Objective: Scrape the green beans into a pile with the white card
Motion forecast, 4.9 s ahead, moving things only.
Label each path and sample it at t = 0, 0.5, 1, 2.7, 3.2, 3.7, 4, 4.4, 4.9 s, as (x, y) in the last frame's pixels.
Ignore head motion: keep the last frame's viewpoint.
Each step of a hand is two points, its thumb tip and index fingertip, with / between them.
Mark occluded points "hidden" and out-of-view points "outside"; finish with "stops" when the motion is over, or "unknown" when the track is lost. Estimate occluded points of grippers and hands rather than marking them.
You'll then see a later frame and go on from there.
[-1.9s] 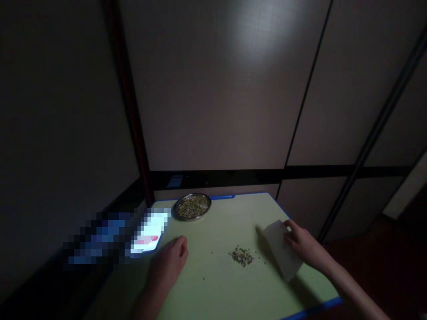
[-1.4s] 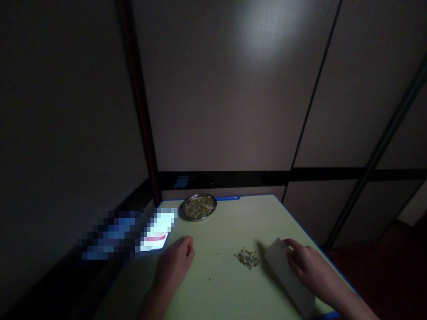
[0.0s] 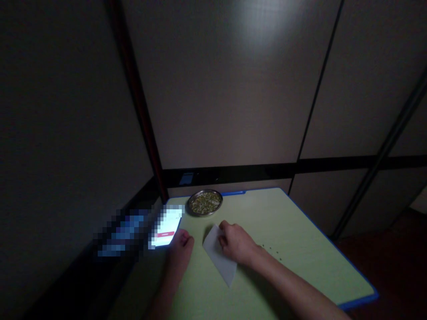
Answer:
white card: (221, 254) (236, 230) (246, 224) hidden (274, 230) (285, 228) (292, 230) (292, 233) (292, 236)
right hand: (224, 240)/(222, 234) (239, 218)/(240, 213) (253, 212)/(253, 209) unknown

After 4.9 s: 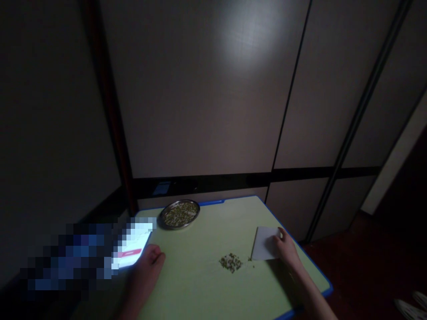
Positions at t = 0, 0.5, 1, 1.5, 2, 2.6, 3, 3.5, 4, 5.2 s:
white card: (266, 244) (264, 244) (262, 244) (260, 242) (265, 246) (267, 247) (267, 248) (268, 252) (292, 256) (289, 261)
right hand: (275, 237)/(276, 226) (274, 238)/(274, 228) (273, 238)/(276, 227) (270, 236)/(275, 225) (277, 241)/(282, 231) (277, 240)/(280, 230) (277, 242)/(280, 232) (279, 244)/(281, 235) (305, 262)/(304, 260) (299, 253)/(298, 253)

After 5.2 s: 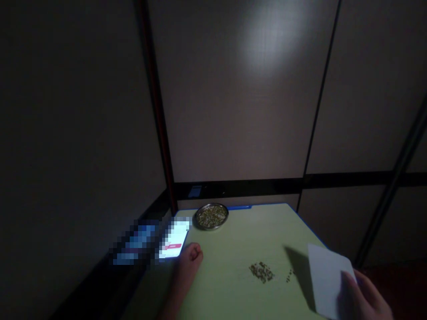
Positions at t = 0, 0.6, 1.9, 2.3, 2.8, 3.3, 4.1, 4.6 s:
white card: (332, 283) (311, 264) (306, 282) (307, 285) (306, 286) (308, 277) (305, 284) (299, 279)
right hand: (346, 276)/(345, 275) (308, 241)/(315, 250) (298, 254)/(305, 265) (299, 257)/(306, 267) (298, 256)/(306, 268) (296, 249)/(307, 260) (296, 257)/(304, 268) (292, 253)/(300, 263)

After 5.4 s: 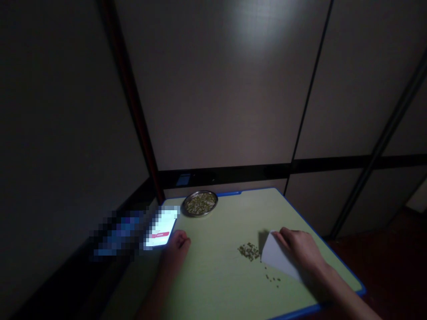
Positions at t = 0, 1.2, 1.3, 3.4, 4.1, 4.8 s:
right hand: (277, 235)/(284, 244) (278, 235)/(285, 244) (279, 236)/(287, 244) (272, 233)/(280, 242) (273, 243)/(282, 247) (278, 238)/(288, 244)

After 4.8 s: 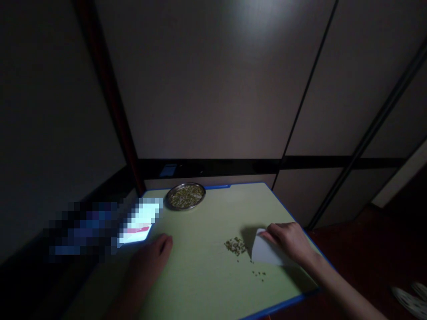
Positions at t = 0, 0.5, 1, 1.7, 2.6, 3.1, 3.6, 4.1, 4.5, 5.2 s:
white card: (271, 248) (270, 251) (272, 256) (269, 252) (257, 248) (252, 251) (247, 268) (244, 284) (243, 288) (240, 292)
right hand: (265, 234)/(274, 239) (265, 235)/(273, 241) (269, 239)/(277, 246) (266, 236)/(274, 243) (255, 233)/(264, 239) (246, 236)/(255, 241) (240, 249)/(250, 253) (234, 262)/(246, 260) (230, 266)/(244, 262) (226, 268)/(238, 265)

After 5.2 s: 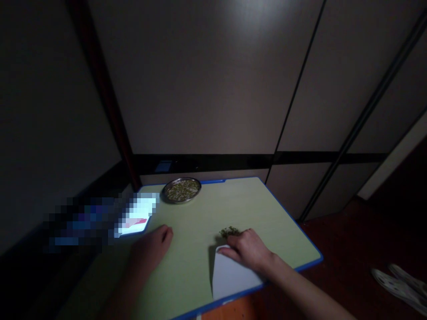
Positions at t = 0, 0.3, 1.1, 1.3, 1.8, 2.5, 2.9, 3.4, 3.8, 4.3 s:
white card: (234, 273) (237, 257) (261, 227) (262, 222) (263, 250) (257, 257) (264, 265) (241, 273) (237, 270) (238, 262)
right hand: (221, 252)/(232, 250) (232, 236)/(240, 241) (268, 210)/(264, 210) (266, 207)/(265, 207) (267, 229)/(266, 229) (259, 236)/(257, 233) (269, 240)/(266, 241) (248, 247)/(246, 246) (244, 244)/(242, 242) (240, 242)/(238, 237)

